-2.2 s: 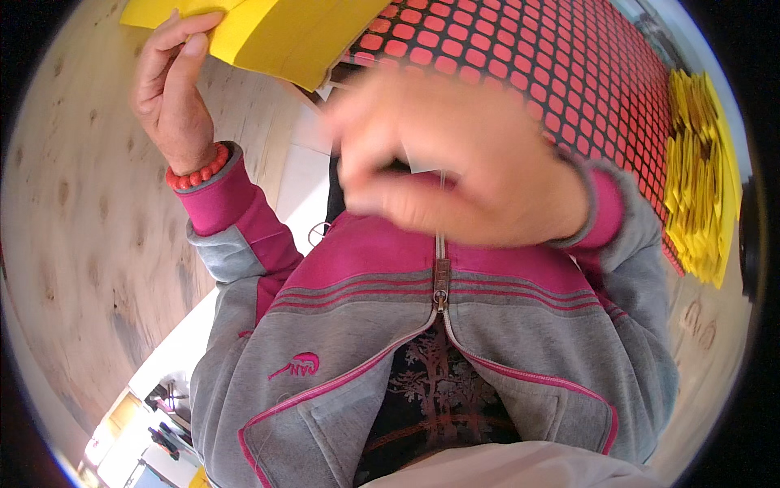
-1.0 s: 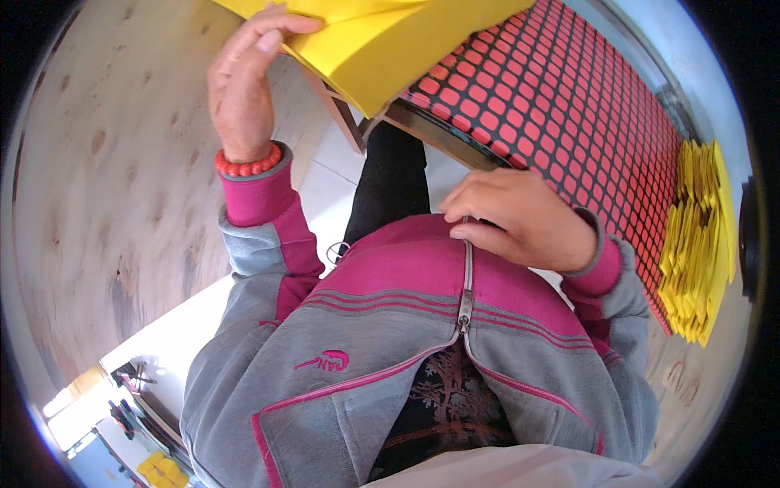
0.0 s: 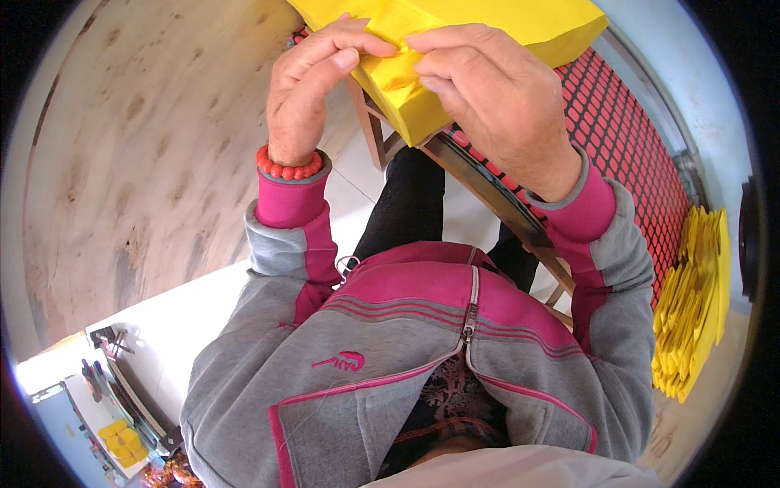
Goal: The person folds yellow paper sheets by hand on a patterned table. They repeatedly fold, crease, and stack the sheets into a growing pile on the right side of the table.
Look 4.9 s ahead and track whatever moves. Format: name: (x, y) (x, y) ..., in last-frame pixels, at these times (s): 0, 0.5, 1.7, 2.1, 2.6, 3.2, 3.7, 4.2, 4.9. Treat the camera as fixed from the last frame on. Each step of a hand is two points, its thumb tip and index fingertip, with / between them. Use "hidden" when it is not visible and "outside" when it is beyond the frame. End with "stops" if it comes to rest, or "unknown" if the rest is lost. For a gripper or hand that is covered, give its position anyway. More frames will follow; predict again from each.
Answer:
bunch of yellow paper sheets: (451, 12) (446, 10) (423, 20) (415, 21) (416, 22) (421, 19) (411, 22) (411, 26) (375, 27)
left hand: (342, 57)/(381, 52) (375, 69)/(380, 55) (373, 52)/(368, 40) (363, 64)/(366, 48) (367, 49)/(358, 39) (372, 64)/(371, 53) (360, 64)/(374, 57) (352, 71)/(375, 58) (339, 51)/(360, 37)
right hand: (431, 78)/(433, 65) (430, 73)/(434, 65) (429, 64)/(441, 55) (433, 69)/(444, 57) (430, 69)/(443, 55) (433, 72)/(446, 58) (430, 75)/(443, 62) (432, 65)/(440, 46) (489, 188)/(493, 181)

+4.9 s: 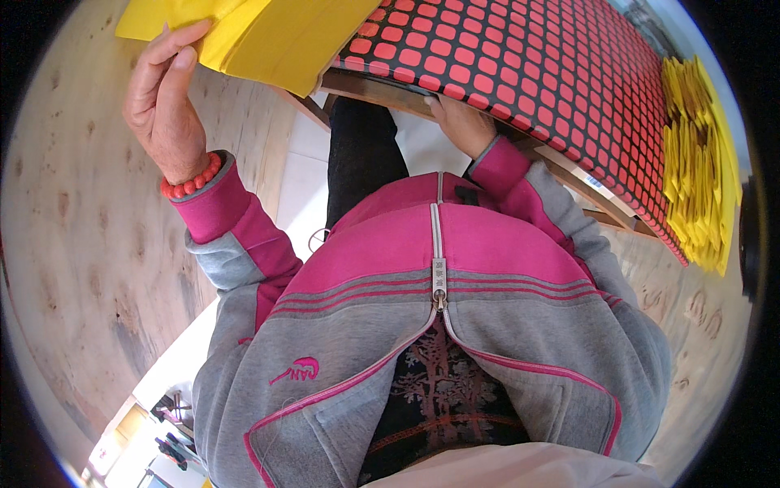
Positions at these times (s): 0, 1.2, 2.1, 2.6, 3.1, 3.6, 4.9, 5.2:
bunch of yellow paper sheets: (201, 12) outside outside outside outside outside outside outside
left hand: (180, 54)/(192, 30) (174, 82)/(183, 59) (189, 72)/(211, 39) (201, 51)/(200, 40) (188, 51)/(180, 46) (201, 59)/(196, 49) (192, 57)/(189, 51) (186, 52)/(179, 50)
right hand: (432, 102)/(434, 93) (285, 164)/(286, 103) (254, 27)/(242, 14) (248, 18)/(248, 1) (251, 18)/(248, 8) (239, 28)/(240, 10) (233, 16)/outside (234, 19)/outside

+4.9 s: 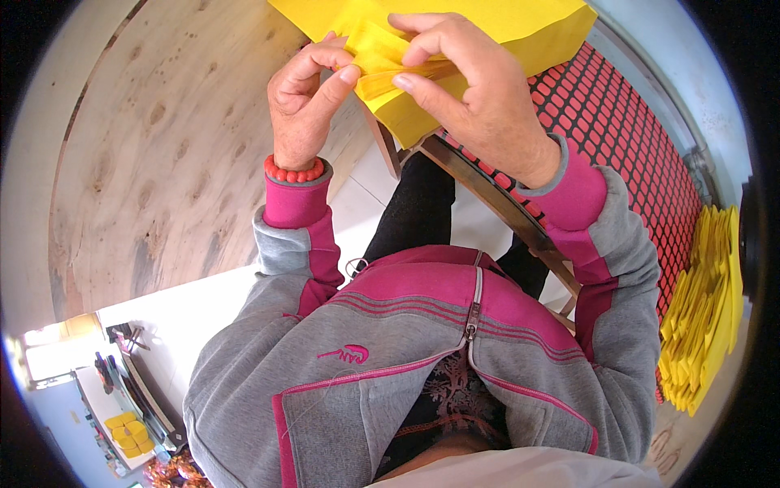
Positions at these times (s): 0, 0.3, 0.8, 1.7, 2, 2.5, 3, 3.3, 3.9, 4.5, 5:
bunch of yellow paper sheets: (420, 7) (417, 6) (422, 9) (420, 11) (384, 18) (412, 12) (413, 12) (412, 11) (378, 15) (364, 50) outside
left hand: (351, 73)/(351, 66) (348, 65)/(344, 60) (349, 82)/(351, 69) (349, 81)/(353, 67) (347, 67)/(344, 59) (339, 71)/(345, 64) (350, 81)/(354, 71) (354, 79)/(354, 68) (353, 69)/(352, 62) (326, 52)/(321, 46) (323, 57)/(321, 52)
right hand: (411, 74)/(418, 60) (409, 76)/(418, 62) (406, 80)/(414, 69) (407, 79)/(413, 67) (410, 77)/(421, 57) (406, 77)/(413, 64) (409, 76)/(413, 65) (409, 77)/(412, 64) (409, 87)/(411, 60) (429, 240)/(439, 225) (486, 185)/(489, 181)

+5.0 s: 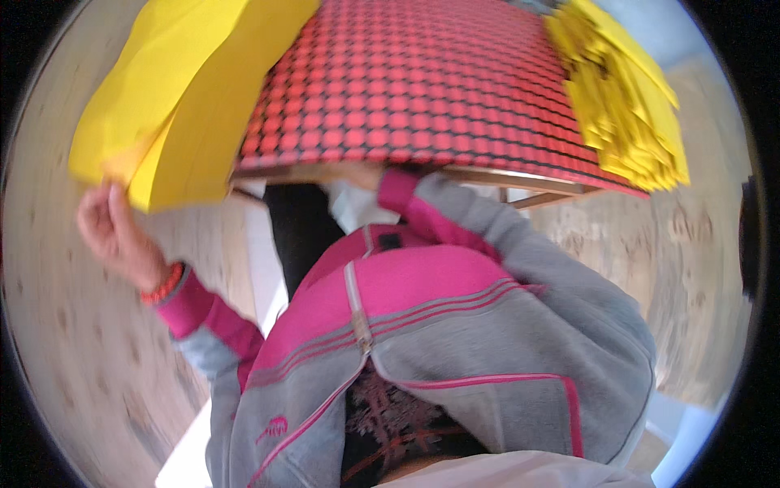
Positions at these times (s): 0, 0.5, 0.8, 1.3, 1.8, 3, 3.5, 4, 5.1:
bunch of yellow paper sheets: (152, 73) (175, 56) (160, 62) (133, 100) (137, 93) (130, 101) stops
left hand: (112, 192)/(109, 190) (124, 201)/(130, 187) (126, 199)/(135, 184) (135, 186)/(148, 167) (140, 193)/(147, 170) (130, 192)/(126, 182) (134, 201)/(132, 180) (132, 184)/(127, 182) (133, 193)/(110, 189)
right hand: (328, 166)/(330, 161) (314, 197)/(317, 185) (326, 253)/(320, 238) (181, 162)/(155, 157) (171, 148)/(164, 140) (163, 150)/(159, 141) (157, 154)/(154, 146) (155, 153)/(150, 140) (156, 159)/(156, 145)

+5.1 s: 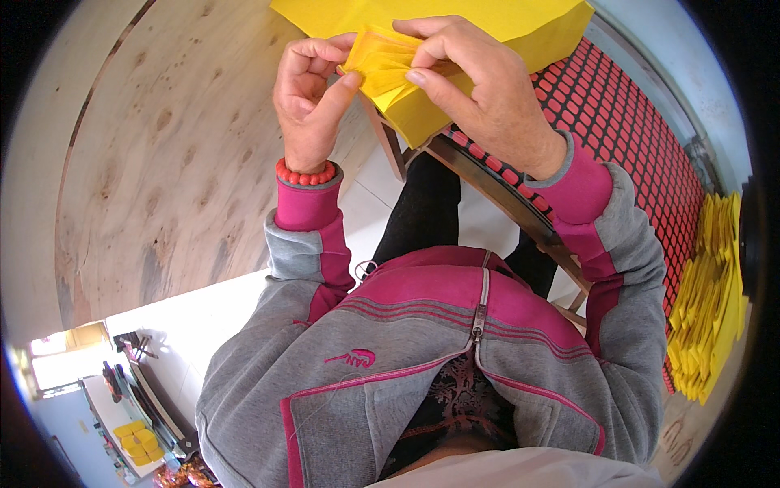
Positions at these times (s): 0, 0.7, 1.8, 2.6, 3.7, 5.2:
bunch of yellow paper sheets: (427, 10) (424, 9) (371, 44) (429, 14) (413, 13) (399, 21)
left hand: (354, 76)/(334, 53) (378, 79)/(366, 50) (371, 61)/(373, 39) (361, 78)/(381, 74) (368, 82)/(373, 66) (364, 72)/(364, 64)
right hand: (421, 74)/(429, 64) (423, 72)/(426, 62) (507, 199)/(511, 190) (485, 252)/(484, 235) (425, 73)/(425, 60) (424, 78)/(427, 60)

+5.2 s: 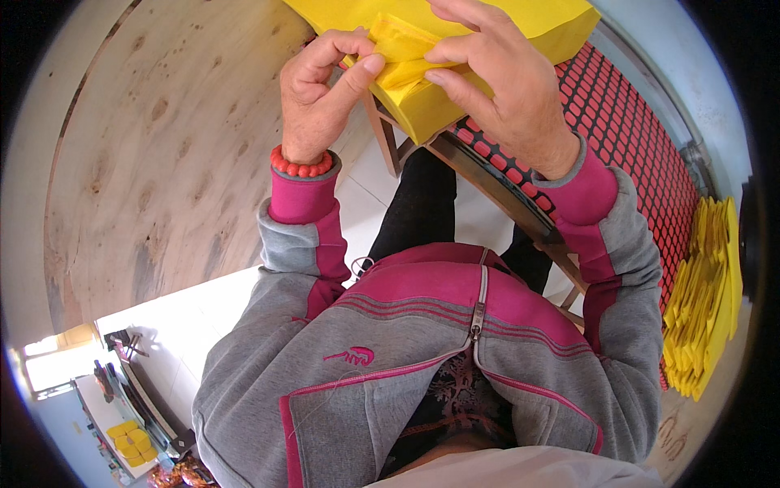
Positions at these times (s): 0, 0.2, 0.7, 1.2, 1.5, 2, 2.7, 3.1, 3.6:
bunch of yellow paper sheets: (414, 15) (413, 15) (407, 19) (408, 12) (439, 8) outside outside (570, 104) (601, 166)
left hand: (375, 64)/(374, 56) (373, 61)/(373, 52) (369, 69)/(370, 52) (379, 71)/(373, 53) (392, 73)/(372, 19) (378, 61)/(403, 43) (416, 43)/(456, 26) (599, 234)/(615, 229) (630, 263)/(625, 254)
right hand: (439, 73)/(443, 55) (436, 68)/(441, 53) (435, 70)/(441, 58) (439, 68)/(448, 51) outside unknown

